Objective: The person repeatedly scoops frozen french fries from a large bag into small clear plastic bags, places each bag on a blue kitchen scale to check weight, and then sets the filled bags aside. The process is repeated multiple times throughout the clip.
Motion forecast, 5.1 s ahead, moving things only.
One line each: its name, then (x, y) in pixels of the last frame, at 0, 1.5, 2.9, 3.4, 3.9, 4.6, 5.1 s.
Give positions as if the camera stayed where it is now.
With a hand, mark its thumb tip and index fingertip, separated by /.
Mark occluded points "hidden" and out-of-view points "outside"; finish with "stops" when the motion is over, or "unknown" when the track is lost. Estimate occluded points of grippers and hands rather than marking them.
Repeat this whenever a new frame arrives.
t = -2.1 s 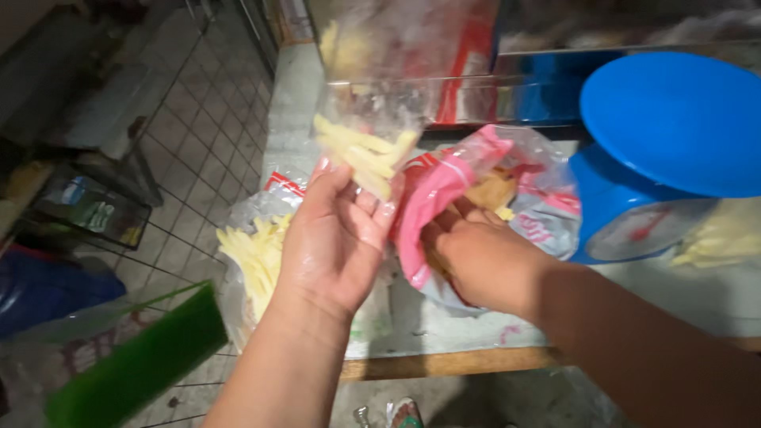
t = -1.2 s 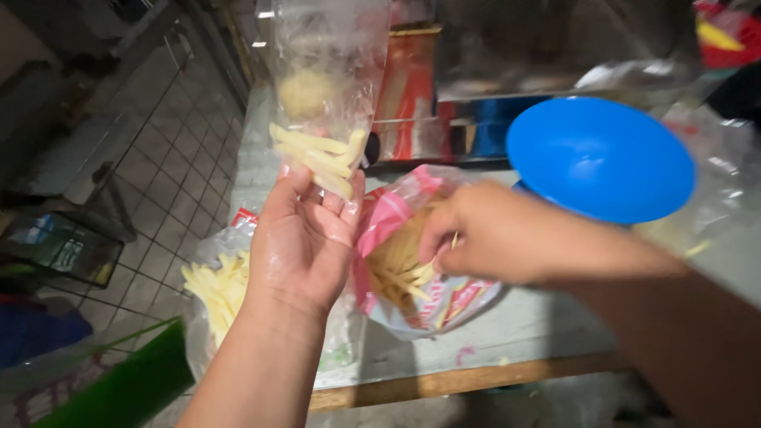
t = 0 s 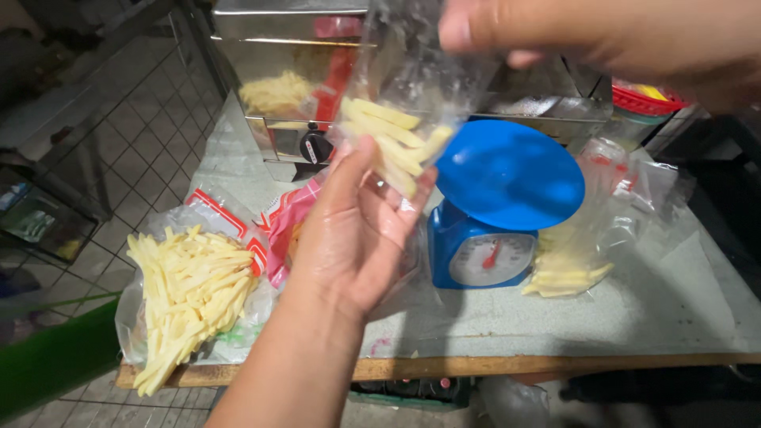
small clear plastic bag of fries: (402, 109) (272, 128) (400, 103) (428, 95) (414, 91) (277, 120) (244, 127)
left hand: (366, 147)/(373, 123) (240, 154)/(260, 128) (361, 132)/(382, 95) (389, 133)/(413, 98) (387, 114)/(418, 89) (249, 139)/(278, 124) (219, 147)/(251, 134)
right hand: (460, 15)/(453, 24) (321, 265)/(316, 257) (555, 26)/(537, 23) (588, 4)/(563, 6) (543, 13)/(519, 18) (345, 249)/(330, 224) (346, 284)/(328, 268)

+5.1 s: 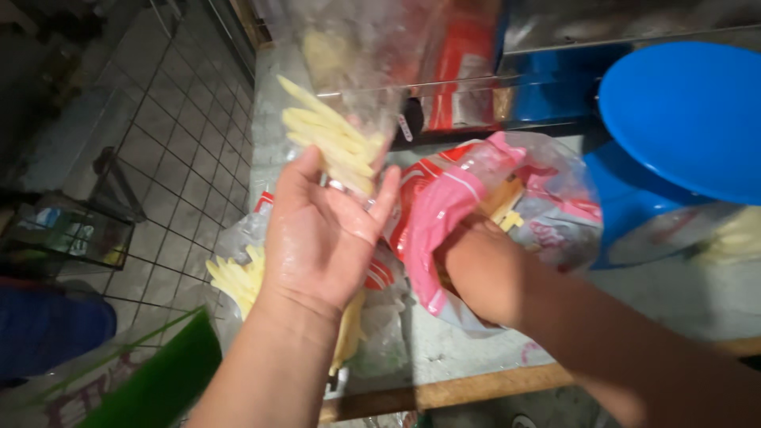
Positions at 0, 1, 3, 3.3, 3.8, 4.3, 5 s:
small clear plastic bag of fries: (338, 113) (379, 106) (537, 70) (640, 45) (618, 19) (695, 15) (711, 155)
left hand: (314, 148)/(345, 120) (345, 156)/(386, 129) (585, 168)/(593, 120) (718, 153)/(738, 86) outside (737, 106)/(611, 72) (727, 160)/(676, 118)
right hand: (470, 281)/(440, 264) (469, 285)/(456, 280) outside outside outside outside outside

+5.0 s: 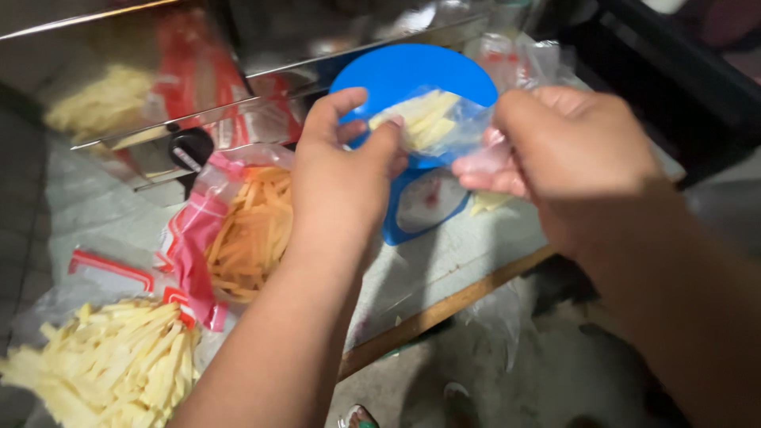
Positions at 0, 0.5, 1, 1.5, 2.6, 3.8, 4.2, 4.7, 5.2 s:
small clear plastic bag of fries: (430, 122) (446, 122) (449, 123) (442, 126) stops
large pink and red bag of fries: (240, 232) (240, 232) (240, 232) (240, 232) (240, 232) (240, 232) (236, 227) (247, 232) (269, 229)
frozen clump of fries: hidden hidden hidden hidden hidden hidden hidden (267, 244) (338, 249)
left hand: (391, 125)/(362, 98) (411, 167)/(414, 130) (412, 221)/(406, 195) (538, 406)/(507, 367) outside (208, 250)/(158, 190) (203, 251)/(152, 192) (198, 236)/(152, 187) (251, 239)/(238, 247)
right hand: (498, 90)/(486, 128) (542, 130)/(532, 145) (580, 170)/(559, 219) (629, 398)/(616, 414) outside (319, 283)/(302, 274) (284, 246)/(266, 229) (261, 273)/(254, 235) (323, 235)/(325, 244)

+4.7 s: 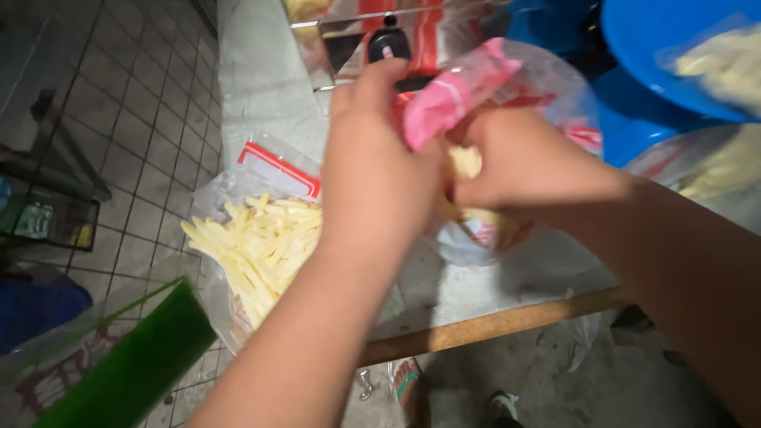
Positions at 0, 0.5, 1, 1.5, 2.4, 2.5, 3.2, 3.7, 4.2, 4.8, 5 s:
large pink and red bag of fries: (499, 137) (533, 136) (635, 211) stops
frozen clump of fries: (464, 164) (537, 179) (566, 158) (636, 84) (596, 38) (591, 33) (595, 25) (536, 56) (549, 43) (560, 25) outside
left hand: (424, 132)/(396, 63) (515, 143)/(468, 154) (620, 117)/(723, 121) outside outside/(756, 5) outside outside/(705, 32) (620, 11)/(620, 71) outside/(647, 77) outside/(651, 33) outside
right hand: (453, 194)/(445, 152) (566, 164)/(544, 177) (747, 245)/(751, 156) outside outside outside outside/(661, 9) (655, 11)/(587, 45) outside/(585, 11) outside outside

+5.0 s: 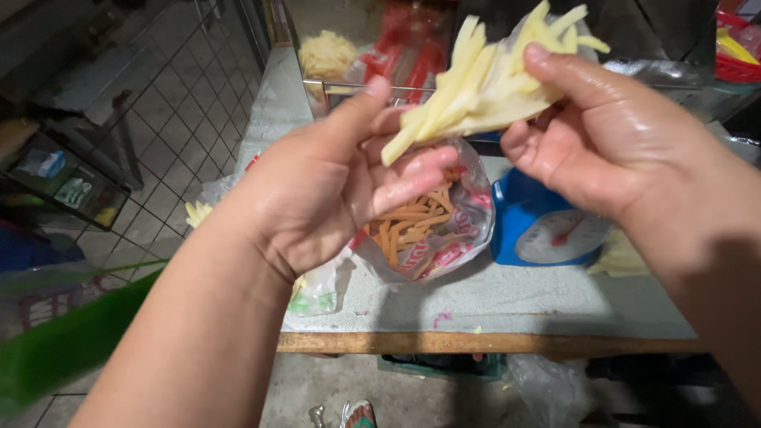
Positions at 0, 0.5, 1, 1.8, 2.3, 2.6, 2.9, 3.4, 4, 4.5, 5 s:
large pink and red bag of fries: (426, 224) (426, 224) (426, 224) (426, 224) (426, 224) (426, 224) (426, 224) (428, 211) (416, 215) (414, 212) (432, 222)
frozen clump of fries: (487, 89) (368, 136) (225, 170) (244, 177) (230, 180) (244, 184) (257, 188) stops
left hand: (383, 73)/(428, 103) (346, 163)/(364, 170) (253, 184)/(277, 180) (239, 194)/(233, 172) (218, 186)/(204, 167) (252, 145)/(249, 129) (343, 136)/(354, 107) (357, 200)/(377, 185) (355, 221)/(395, 185) (360, 221)/(395, 187) (390, 168)/(410, 160)
right hand: (531, 50)/(519, 52) (409, 128)/(400, 134) (249, 201)/(245, 178) (267, 186)/(255, 164) (240, 177)/(223, 160) (269, 165)/(251, 173) (398, 148)/(383, 169) (473, 252)/(434, 217) (414, 272)/(415, 246) (412, 278)/(411, 264) (477, 197)/(468, 187)

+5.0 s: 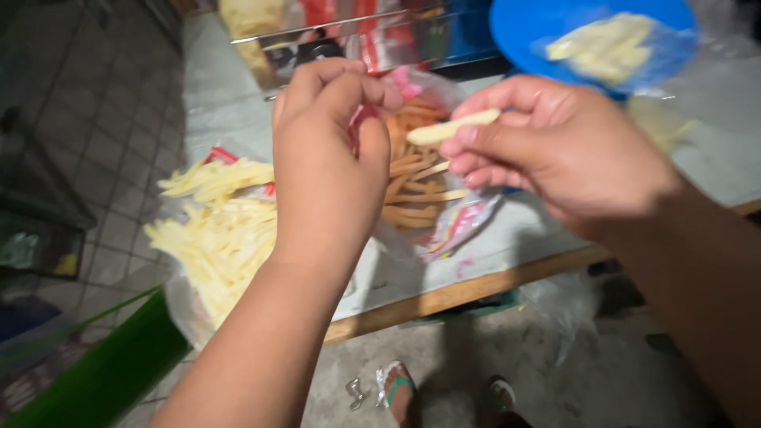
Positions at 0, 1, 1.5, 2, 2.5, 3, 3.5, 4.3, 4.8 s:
small clear plastic bag of fries: (612, 51) (639, 75) (620, 71) (625, 55) (608, 8) outside outside (578, 67) (582, 81)
large pink and red bag of fries: (428, 172) (471, 197) stops
single french fry: (452, 127) outside outside outside hidden hidden hidden hidden hidden
left hand: (364, 122)/(385, 106) (753, 106)/(742, 78) (738, 43)/(703, 47) outside outside (747, 9)/outside (608, 8)/outside (573, 73)/(555, 57) (567, 73)/(577, 59)
right hand: (473, 129)/(458, 120) outside outside outside outside outside outside (659, 64)/(658, 84) (681, 56)/(665, 51)

